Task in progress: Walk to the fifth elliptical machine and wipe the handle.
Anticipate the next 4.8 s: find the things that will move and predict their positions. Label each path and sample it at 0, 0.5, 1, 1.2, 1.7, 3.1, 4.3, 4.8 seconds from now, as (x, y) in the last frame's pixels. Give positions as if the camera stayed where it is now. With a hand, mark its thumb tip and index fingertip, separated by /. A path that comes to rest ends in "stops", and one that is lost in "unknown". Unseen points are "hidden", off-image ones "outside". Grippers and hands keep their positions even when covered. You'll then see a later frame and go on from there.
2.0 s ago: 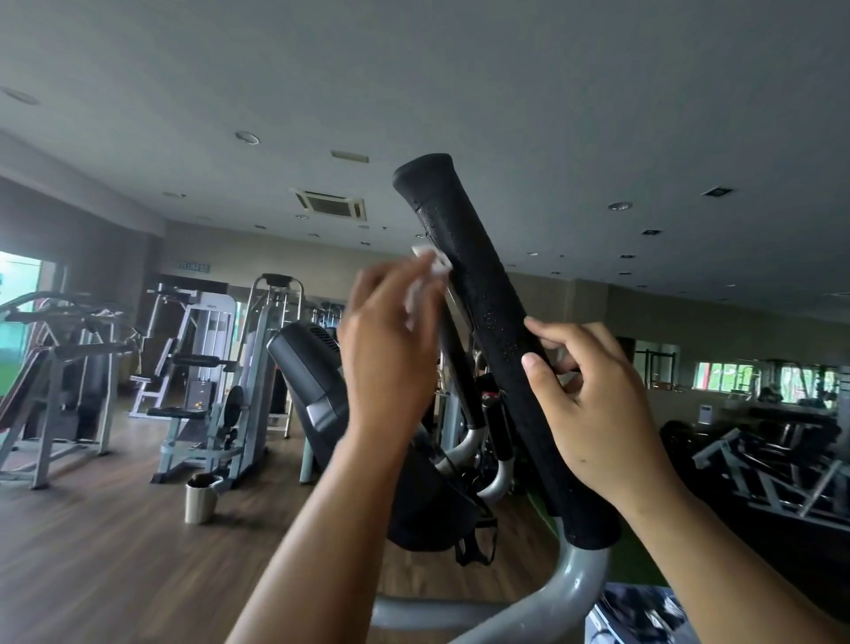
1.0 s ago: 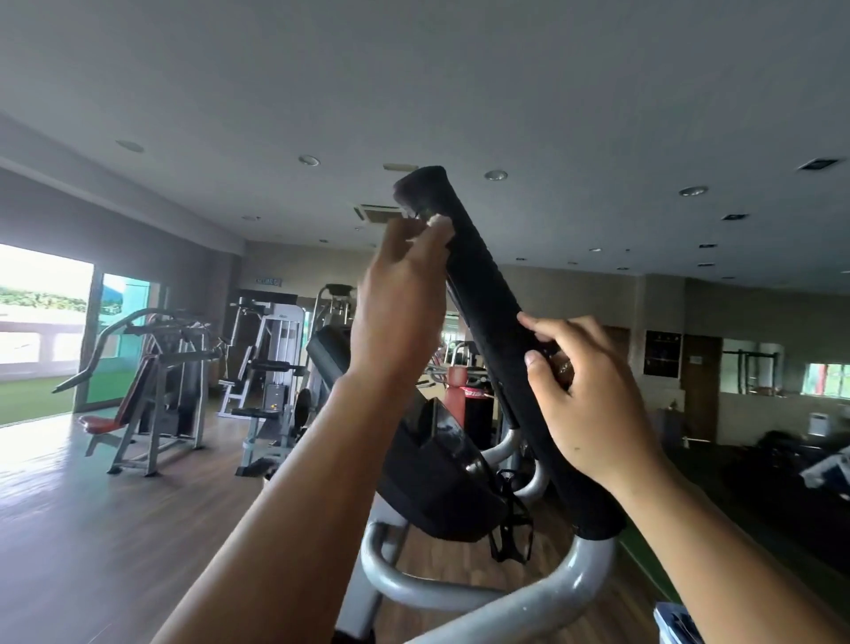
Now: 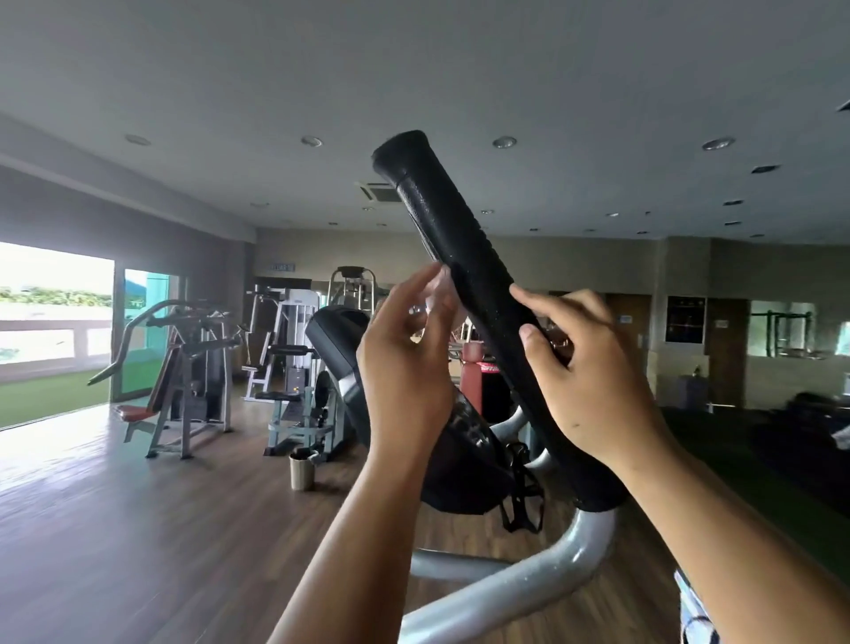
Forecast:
small crumpled white wipe: (430, 295) (480, 370) (536, 433) (523, 426) (578, 476) (468, 240) (480, 317) (507, 326)
left hand: (453, 291)/(449, 270) (495, 385)/(489, 357) (545, 465)/(543, 431) (527, 447)/(527, 418) (583, 511)/(589, 473) (458, 266)/(476, 245) (491, 335)/(494, 292) (507, 355)/(522, 318)
right hand: (527, 323)/(515, 279) (549, 329)/(525, 296) (597, 418)/(580, 388) (600, 422)/(583, 389) (603, 424)/(587, 392) (569, 385)/(557, 351) (569, 386)/(554, 351) (598, 435)/(589, 396)

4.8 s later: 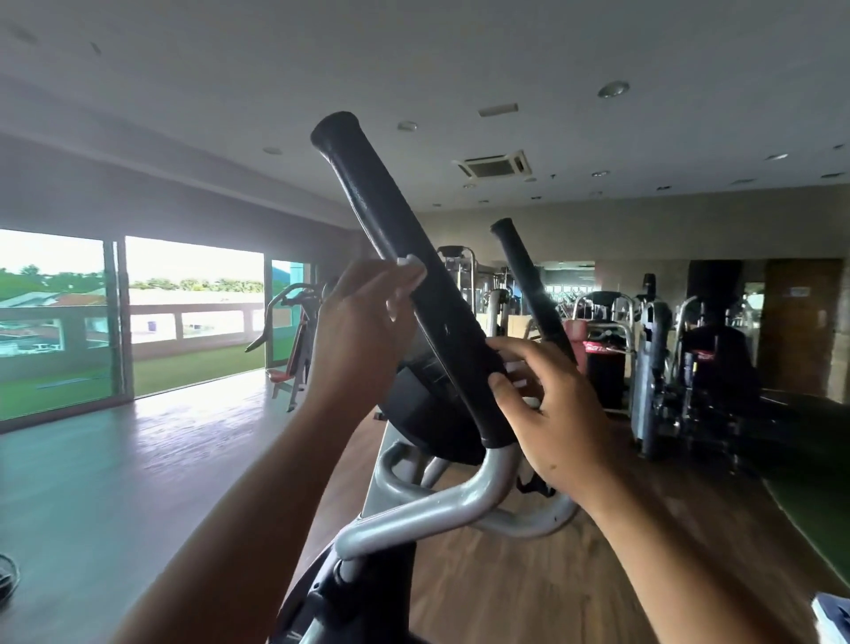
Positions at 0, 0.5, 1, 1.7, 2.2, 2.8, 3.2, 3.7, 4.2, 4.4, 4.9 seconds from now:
small crumpled white wipe: (404, 276) (426, 321) (436, 357) (492, 397) (530, 346) (434, 183) (373, 153) (377, 152) (366, 148) (396, 186) (407, 197)
left hand: (406, 302)/(419, 269) (436, 333)/(437, 299) (453, 371)/(451, 340) (499, 417)/(486, 396) (500, 359)/(513, 335) (363, 202)/(350, 169) (353, 212)/(341, 178) (356, 214)/(341, 175) (358, 227)/(344, 183) (362, 236)/(349, 192) (389, 261)/(364, 203)
right hand: (493, 376)/(487, 340) (497, 383)/(493, 348) (502, 385)/(493, 352) (533, 405)/(531, 387) (530, 371)/(540, 322) (430, 178)/(436, 168) (376, 155)/(369, 143) (370, 152)/(367, 142) (371, 169)/(355, 153) (400, 204)/(381, 188) (406, 209)/(396, 198)

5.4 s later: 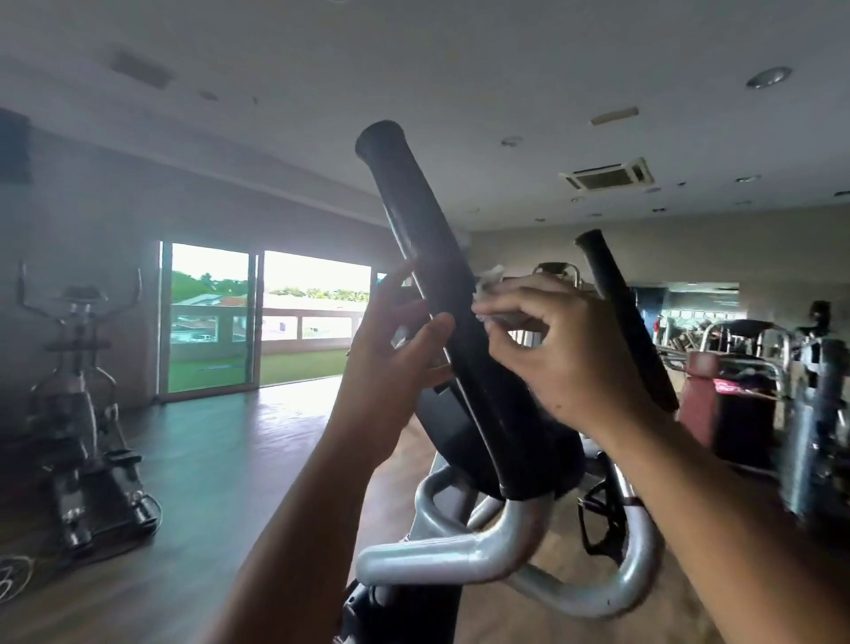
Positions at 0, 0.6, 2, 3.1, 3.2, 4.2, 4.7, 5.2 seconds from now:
small crumpled white wipe: (487, 289) (490, 303) (569, 485) (430, 161) (427, 163) (488, 265) (509, 319) (532, 376)
left hand: (455, 327)/(440, 270) (481, 379)/(451, 317) (476, 416)/(451, 348) (464, 261)/(446, 198) (476, 267)/(451, 208) (470, 309)/(450, 259) (491, 349)/(466, 296) (497, 403)/(479, 334)
right hand: (492, 332)/(482, 311) (494, 346)/(481, 322) (571, 522)/(559, 495) (439, 160)/(422, 151) (438, 159)/(419, 155) (479, 278)/(473, 265) (507, 350)/(510, 321) (533, 418)/(529, 372)

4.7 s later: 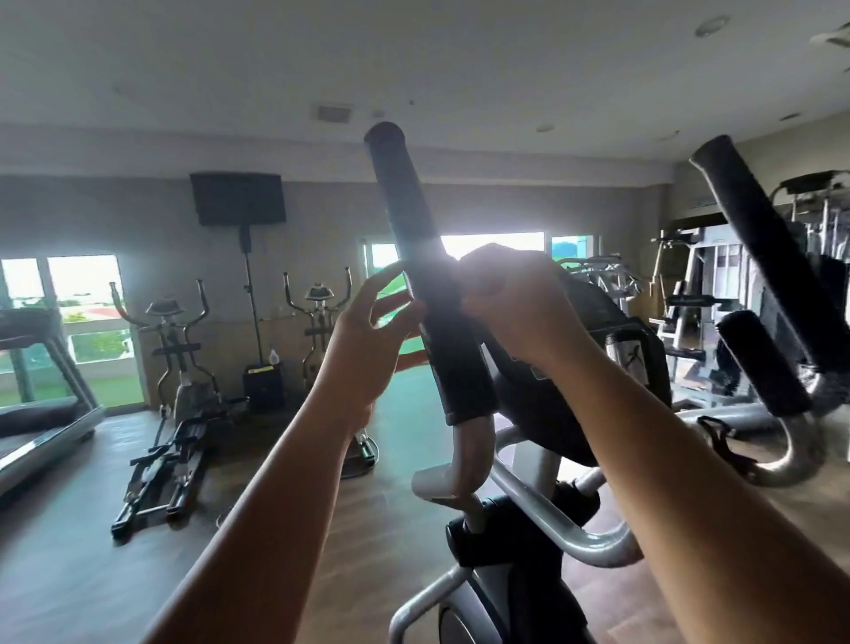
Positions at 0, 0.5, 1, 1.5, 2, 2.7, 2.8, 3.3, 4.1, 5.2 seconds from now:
small crumpled white wipe: (459, 274) (471, 323) (486, 442) (337, 487) (258, 451) (346, 361) (362, 353) (401, 328) (390, 232) (392, 198)
left hand: (426, 302)/(411, 261) (432, 346)/(417, 291) (436, 426)/(428, 382) (337, 506)/(339, 478) (283, 457)/(267, 440) (354, 369)/(353, 362) (368, 360)/(367, 356) (406, 331)/(405, 321) (385, 231)/(390, 214) (387, 203)/(401, 183)
right hand: (463, 302)/(460, 276) (471, 358)/(471, 319) (479, 461)/(480, 435) (335, 476)/(352, 477) (294, 434)/(258, 452) (377, 361)/(374, 365) (385, 357)/(384, 361) (406, 337)/(411, 342) (389, 254)/(392, 226) (396, 260)/(386, 235)

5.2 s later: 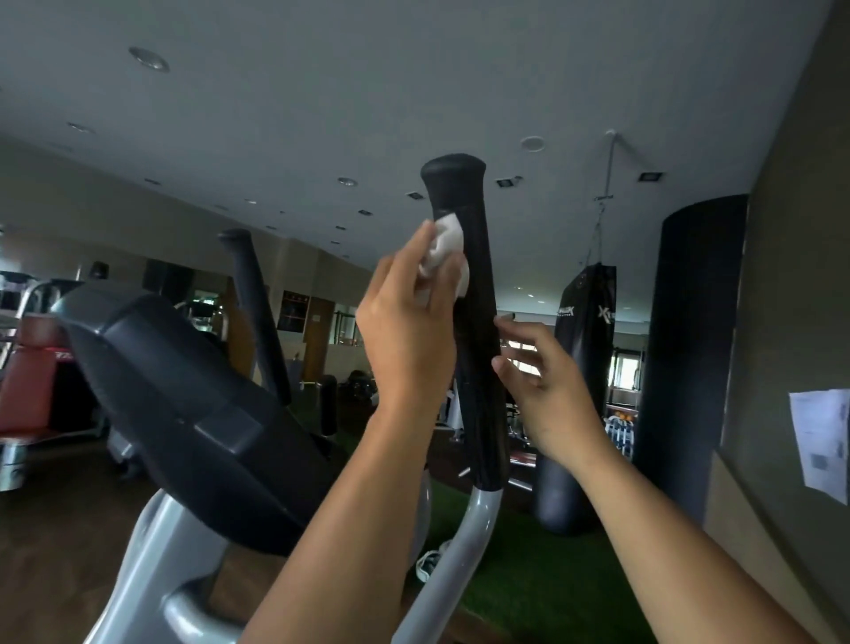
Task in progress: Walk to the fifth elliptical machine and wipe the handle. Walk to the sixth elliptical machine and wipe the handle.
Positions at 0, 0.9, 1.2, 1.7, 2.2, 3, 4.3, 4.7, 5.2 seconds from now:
small crumpled white wipe: (444, 252) (447, 249) (453, 250) (460, 329) (474, 381) (474, 454) outside hidden hidden
left hand: (448, 259)/(424, 224) (437, 262)/(436, 236) (457, 250)/(445, 231) (464, 350)/(460, 327) (471, 399)/(467, 375) (480, 459)/(473, 443) outside unknown
right hand: (494, 359)/(492, 327) (497, 362)/(493, 326) (499, 361)/(495, 327) (500, 362)/(495, 319) (510, 413)/(513, 371) (511, 437)/(507, 391) outside outside unknown

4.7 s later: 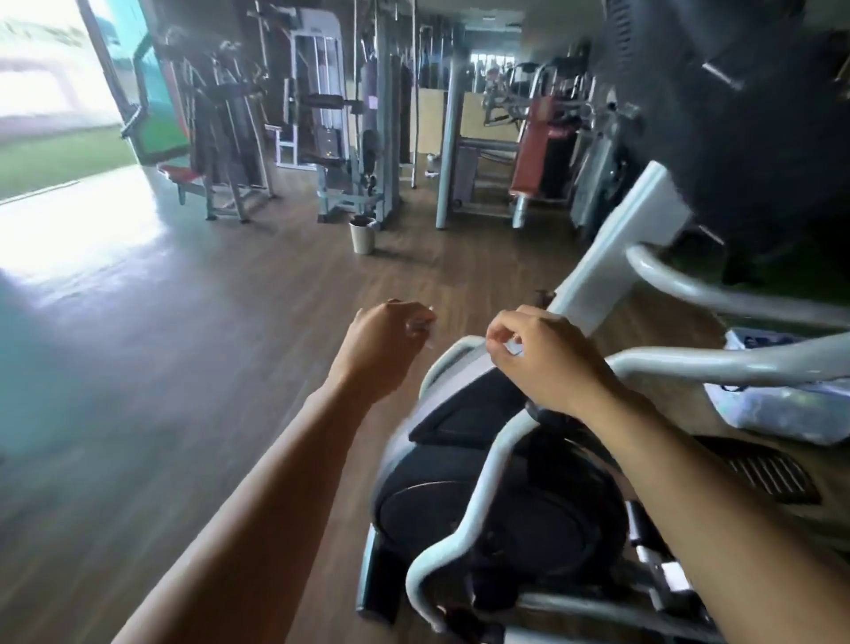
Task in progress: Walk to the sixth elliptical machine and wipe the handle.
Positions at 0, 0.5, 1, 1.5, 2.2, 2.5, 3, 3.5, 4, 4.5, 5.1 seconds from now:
small crumpled white wipe: (420, 325) (207, 370) (196, 342) (280, 271) (377, 229) (437, 220) (530, 202) (628, 150) (731, 71) outside outside
left hand: (410, 329)/(423, 323) (196, 366)/(209, 373) (192, 334)/(203, 336) (275, 267)/(279, 273) (379, 227)/(376, 228) (436, 218)/(436, 220) (531, 202)/(530, 202) (625, 150)/(636, 144) (728, 63)/(749, 51) outside outside
right hand: (477, 339)/(481, 346) (292, 360)/(299, 369) (276, 347)/(284, 358) (325, 283)/(330, 290) (402, 239)/(404, 248) (454, 231)/(455, 238) (545, 215)/(540, 221) (619, 150)/(613, 161) (710, 72)/(718, 63) outside outside

